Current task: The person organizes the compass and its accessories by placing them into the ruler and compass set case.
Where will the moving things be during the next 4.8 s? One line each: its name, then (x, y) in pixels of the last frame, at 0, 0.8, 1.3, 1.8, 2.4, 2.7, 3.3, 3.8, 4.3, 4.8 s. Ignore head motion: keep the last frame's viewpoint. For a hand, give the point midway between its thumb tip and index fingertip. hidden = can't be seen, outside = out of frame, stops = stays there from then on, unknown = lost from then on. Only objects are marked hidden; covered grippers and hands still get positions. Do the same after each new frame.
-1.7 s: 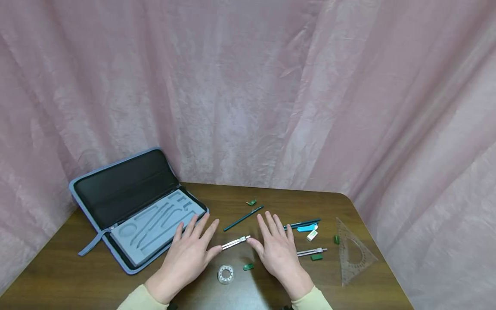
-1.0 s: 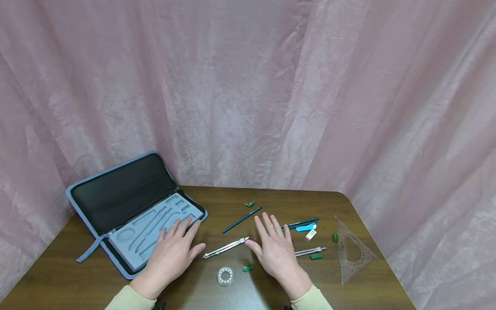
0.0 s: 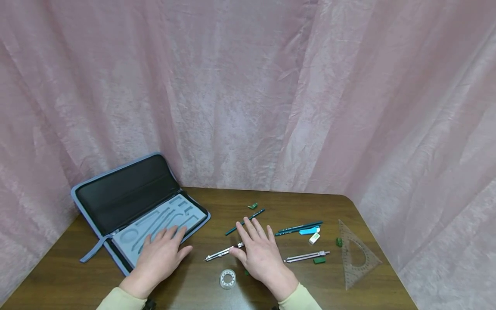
blue zippered compass case: (143, 214) (144, 216) (147, 220) (153, 223) (162, 224) (167, 227) (185, 225) (198, 225) (214, 223) (225, 223)
silver compass: (225, 252) (225, 252) (225, 252) (219, 257) (211, 262) (207, 264) (220, 276) (233, 288) (242, 293) (248, 294)
clear tape roll: (228, 278) (228, 278) (228, 278) (228, 278) (228, 278) (228, 278) (239, 288) (249, 299) (256, 305) (259, 308)
small green plastic box: (250, 271) (250, 271) (250, 271) (250, 271) (250, 271) hidden hidden hidden hidden (268, 289)
left hand: (188, 237) (179, 242) (180, 249) (184, 256) (190, 260) (194, 265) (201, 270) (208, 273) (216, 271) (226, 269)
right hand: (232, 235) (223, 235) (206, 235) (203, 241) (204, 247) (210, 250) (220, 255) (229, 261) (238, 263) (246, 264)

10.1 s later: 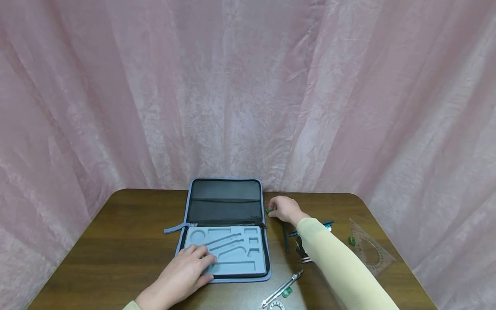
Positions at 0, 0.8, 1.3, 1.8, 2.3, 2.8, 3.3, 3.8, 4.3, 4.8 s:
blue zippered compass case: (225, 225) (225, 225) (225, 225) (225, 225) (221, 225) (214, 227) (222, 226) (227, 223) stops
green angled compass adapter: (270, 211) (272, 214) (273, 217) (270, 221) (270, 229) (267, 236) (263, 234) (258, 242) (255, 248) (255, 248)
right hand: (267, 212) (266, 214) (266, 220) (265, 222) (266, 229) (264, 235) (261, 232) (256, 239) (253, 245) (254, 246)

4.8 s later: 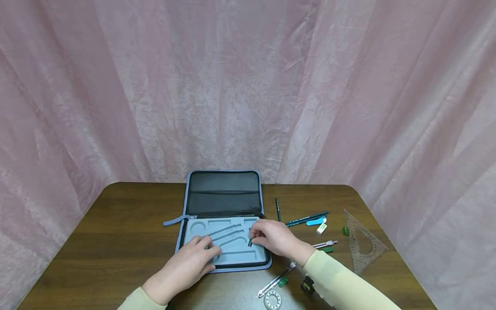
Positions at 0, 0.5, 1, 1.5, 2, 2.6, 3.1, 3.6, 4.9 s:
teal pencil: (278, 213) (278, 213) (278, 213) (278, 213) (278, 213) (275, 218) (278, 216) (278, 217) (267, 220)
teal pencil: (307, 220) (307, 220) (307, 220) hidden hidden (314, 212) (306, 206) (304, 206) (298, 226)
dark green pencil: (305, 218) (305, 218) (305, 218) hidden hidden (313, 210) (305, 204) (303, 204) (297, 219)
left hand: (216, 260) (216, 260) (216, 260) (215, 260) (215, 260) (215, 260) (216, 260) (215, 261) (193, 261)
right hand: (250, 239) (250, 241) (257, 231) (276, 217) (278, 220) (279, 221) (281, 222) (282, 222) (271, 221)

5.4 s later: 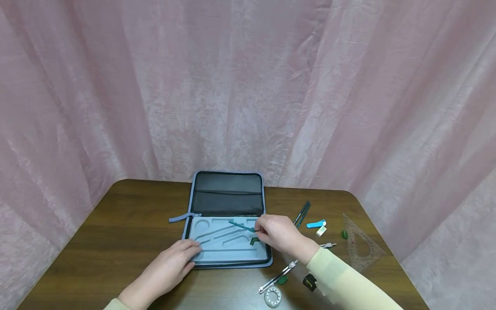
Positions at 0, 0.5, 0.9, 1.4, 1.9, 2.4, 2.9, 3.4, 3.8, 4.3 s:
teal pencil: (252, 230) (233, 247) (230, 254) (228, 255) stops
right hand: (256, 232) (241, 246) (237, 252) (234, 253) (230, 254) (227, 255) (227, 254) (241, 249) (262, 235) (283, 229)

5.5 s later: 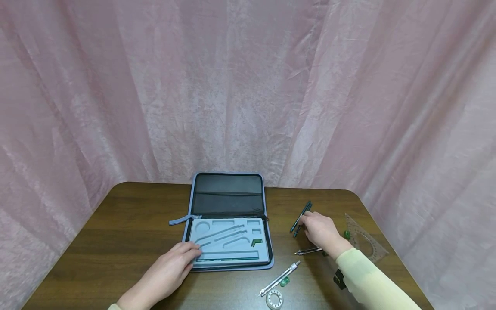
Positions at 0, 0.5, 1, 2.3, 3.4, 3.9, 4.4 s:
teal pencil: (301, 224) (301, 218) (293, 229) (253, 232) (240, 241) (236, 243) (235, 243)
right hand: (300, 226) (297, 225) (293, 228) (254, 233) (240, 240) (237, 241) (235, 242)

